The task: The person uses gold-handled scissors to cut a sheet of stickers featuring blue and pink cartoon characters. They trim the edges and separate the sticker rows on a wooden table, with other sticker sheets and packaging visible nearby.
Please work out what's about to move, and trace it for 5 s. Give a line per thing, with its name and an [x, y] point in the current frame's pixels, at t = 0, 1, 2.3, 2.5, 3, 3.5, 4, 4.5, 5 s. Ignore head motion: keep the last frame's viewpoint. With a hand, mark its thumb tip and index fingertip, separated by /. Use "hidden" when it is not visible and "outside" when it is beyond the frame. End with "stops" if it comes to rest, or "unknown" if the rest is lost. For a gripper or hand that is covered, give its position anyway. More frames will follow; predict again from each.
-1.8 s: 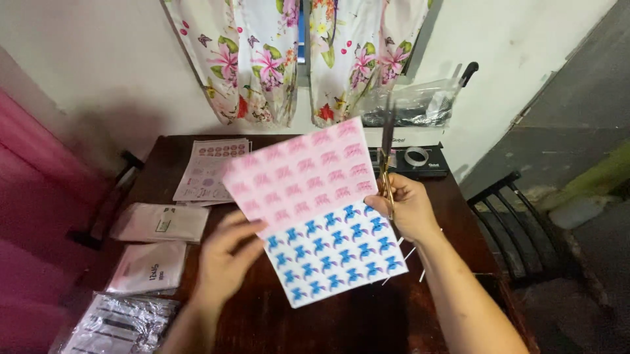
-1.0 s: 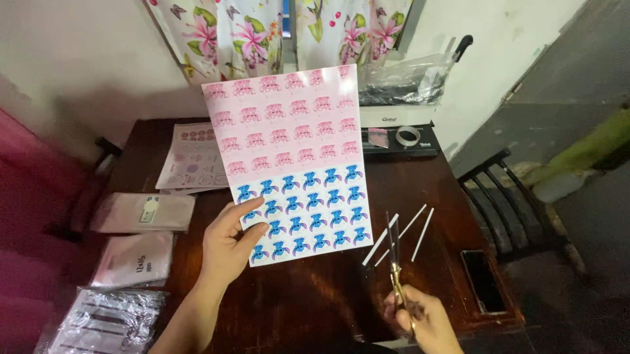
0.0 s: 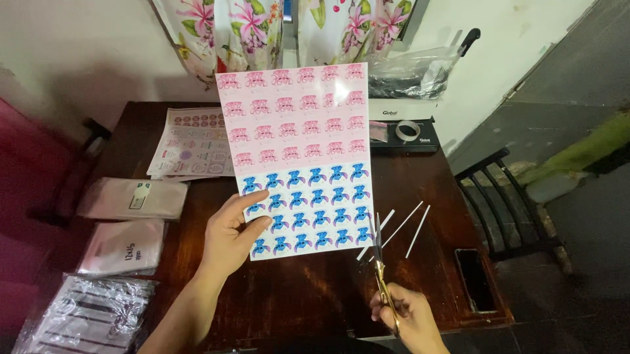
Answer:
pink and blue sticker sheet: [300, 165] [301, 164] [299, 171] [296, 172] [303, 181] [303, 179] [302, 181] [317, 196] [316, 196]
gold-handled scissors: [380, 267] [379, 265] [376, 261] [374, 260] [375, 259] [376, 258] [375, 256] [383, 246] [380, 245]
left hand: [269, 222]/[267, 195] [270, 222]/[268, 194] [266, 226]/[265, 199] [265, 227]/[264, 200] [268, 232]/[268, 206] [270, 232]/[271, 206] [269, 233]/[269, 206] [275, 243]/[278, 218] [275, 244]/[278, 219]
right hand: [380, 307]/[377, 306] [379, 305]/[377, 305] [370, 297]/[376, 304] [370, 296]/[374, 301] [368, 294]/[369, 297] [366, 289]/[371, 295] [366, 288]/[371, 293] [375, 277]/[367, 276] [371, 275]/[369, 280]

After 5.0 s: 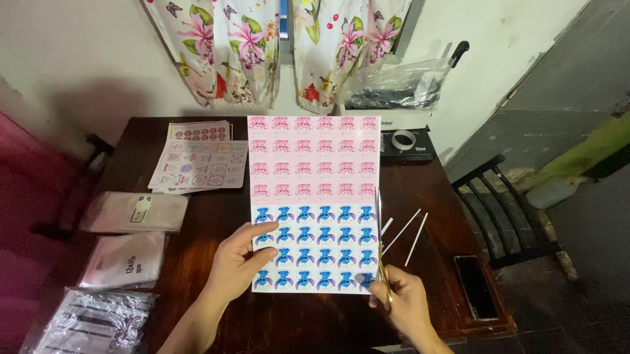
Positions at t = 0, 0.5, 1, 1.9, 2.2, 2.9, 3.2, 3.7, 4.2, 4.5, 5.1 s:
pink and blue sticker sheet: [315, 205] [315, 205] [325, 222] [335, 221] [352, 230] [359, 230] [365, 235] [370, 235] [377, 231] [359, 229] [303, 239]
gold-handled scissors: [380, 252] [380, 251] [388, 238] [398, 237] [417, 232] [422, 233] [428, 231] [432, 229] [436, 229] [488, 229] [352, 176]
thin white paper strip: hidden hidden hidden hidden hidden hidden hidden hidden [474, 181] [348, 249] [348, 249]
left hand: [275, 253]/[277, 228] [276, 253]/[278, 228] [283, 265]/[287, 240] [293, 265]/[298, 240] [308, 269]/[313, 246] [315, 268]/[321, 246] [319, 271]/[325, 249] [326, 270]/[331, 247] [329, 265]/[336, 243] [318, 264]/[323, 242] [248, 260]/[263, 246]
right hand: [371, 282]/[370, 287] [368, 281]/[371, 287] [378, 266]/[375, 268] [383, 261]/[385, 269] [402, 254]/[398, 257] [406, 257]/[408, 264] [414, 251]/[413, 264] [417, 252]/[415, 257] [420, 243]/[415, 243] [459, 243]/[463, 251] [357, 206]/[363, 195]

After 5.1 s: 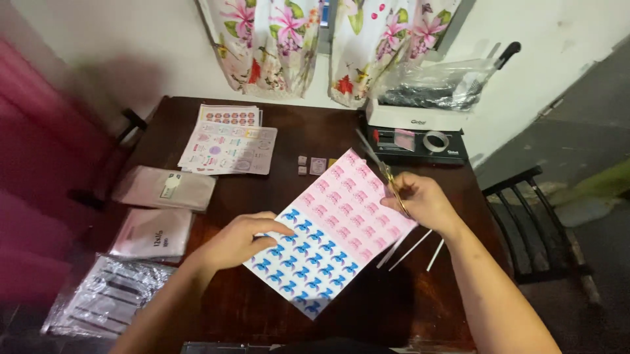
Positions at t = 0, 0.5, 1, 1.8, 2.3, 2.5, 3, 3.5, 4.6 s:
pink and blue sticker sheet: [330, 230] [304, 199] [299, 174] [313, 187] stops
gold-handled scissors: [385, 172] [399, 176] [382, 285] [382, 269] stops
left hand: [275, 245]/[291, 232] [259, 251]/[260, 235] [255, 230]/[255, 212] [262, 238]/[263, 219] stops
right hand: [387, 203]/[394, 192] [373, 205]/[376, 199] [380, 325]/[378, 316] [380, 309]/[376, 305] stops

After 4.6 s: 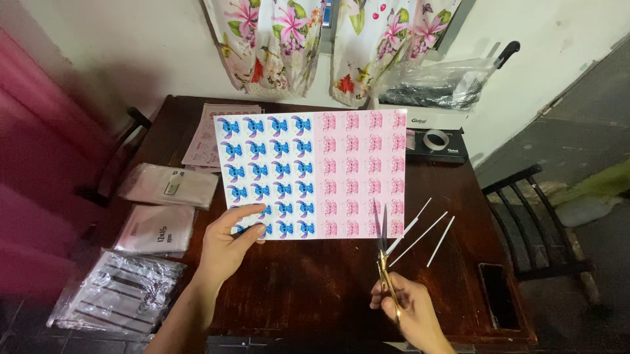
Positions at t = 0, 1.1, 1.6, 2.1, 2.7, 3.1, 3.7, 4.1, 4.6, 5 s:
pink and blue sticker sheet: [313, 176] [311, 175] [307, 174] [302, 174] [296, 180] [301, 190] [304, 196] [299, 198] [292, 200] [301, 209]
gold-handled scissors: [382, 259] [381, 258] [379, 256] [376, 254] [372, 251] [371, 247] [371, 246] [366, 247] [361, 247] [367, 239]
left hand: [262, 228]/[264, 208] [261, 228]/[261, 208] [258, 228]/[259, 209] [256, 230]/[257, 210] [249, 234]/[250, 215] [247, 237]/[251, 219] [253, 244]/[256, 226] [249, 246]/[252, 228] [245, 251]/[247, 231] [249, 255]/[252, 236]
right hand: [380, 297]/[376, 295] [375, 296]/[374, 296] [371, 293]/[374, 299] [368, 290]/[373, 296] [374, 286]/[372, 294] [382, 278]/[371, 291] [362, 277]/[363, 283] [357, 278]/[359, 284] [350, 277]/[354, 286] [354, 271]/[357, 278]

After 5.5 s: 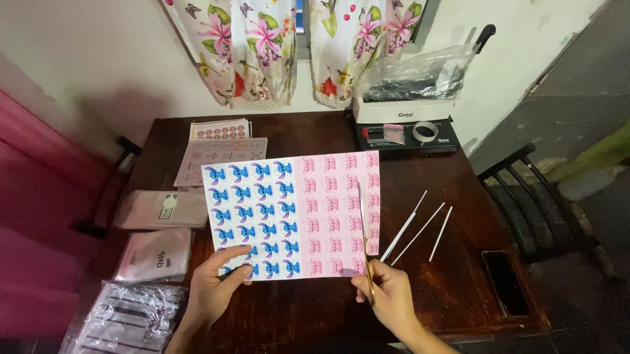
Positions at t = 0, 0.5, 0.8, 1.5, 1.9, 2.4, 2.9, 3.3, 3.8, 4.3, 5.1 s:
pink and blue sticker sheet: [294, 217] [298, 225] [296, 225] [296, 231] [295, 231] [289, 228] [272, 184] [283, 182] stops
gold-handled scissors: [365, 242] [368, 237] [368, 237] [370, 234] [370, 233] [361, 226] [357, 273] [358, 263] stops
pink sticker strip: hidden hidden hidden [376, 208] [373, 204] [334, 266] stops
left hand: [249, 270]/[251, 251] [250, 275]/[252, 256] [249, 276]/[251, 257] [251, 279]/[254, 262] [251, 280]/[254, 262] [250, 274]/[253, 256] [242, 245]/[240, 227] [254, 242]/[251, 223] stops
right hand: [354, 276]/[359, 284] [358, 268]/[359, 277] [358, 268]/[356, 272] [357, 264]/[362, 273] [356, 263]/[359, 268] [351, 251]/[361, 266] [358, 307]/[359, 303] [358, 296]/[357, 300] stops

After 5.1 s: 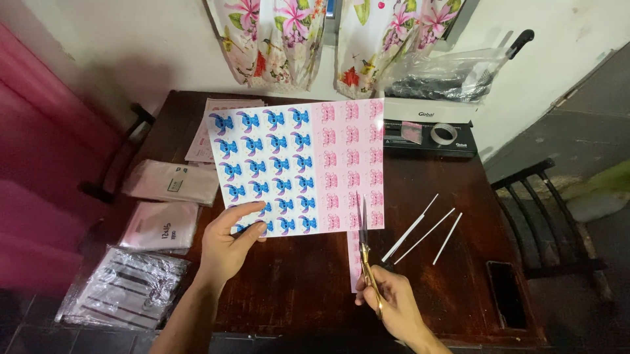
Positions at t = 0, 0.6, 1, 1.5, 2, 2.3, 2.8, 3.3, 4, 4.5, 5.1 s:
pink and blue sticker sheet: [301, 168] [298, 168] [297, 169] [301, 179] [305, 187] [305, 186] [305, 188] [312, 199] [313, 198] [320, 206] [320, 210]
gold-handled scissors: [364, 253] [363, 251] [363, 251] [364, 250] [365, 250] [364, 250] [364, 249] [370, 242] [372, 241] [377, 238] [378, 236]
left hand: [263, 226]/[264, 206] [263, 226]/[263, 207] [262, 227]/[262, 208] [265, 234]/[265, 214] [267, 241]/[268, 221] [267, 240]/[269, 221] [266, 242]/[268, 222] [271, 249]/[274, 229] [274, 247]/[276, 228] [277, 251]/[280, 233] [279, 255]/[282, 236]
right hand: [362, 288]/[360, 291] [359, 287]/[362, 293] [356, 289]/[360, 293] [356, 286]/[361, 293] [358, 283]/[362, 292] [357, 284]/[361, 290] [357, 284]/[362, 290] [361, 276]/[362, 283] [361, 275]/[364, 284] [366, 270]/[368, 280] [366, 268]/[366, 277]

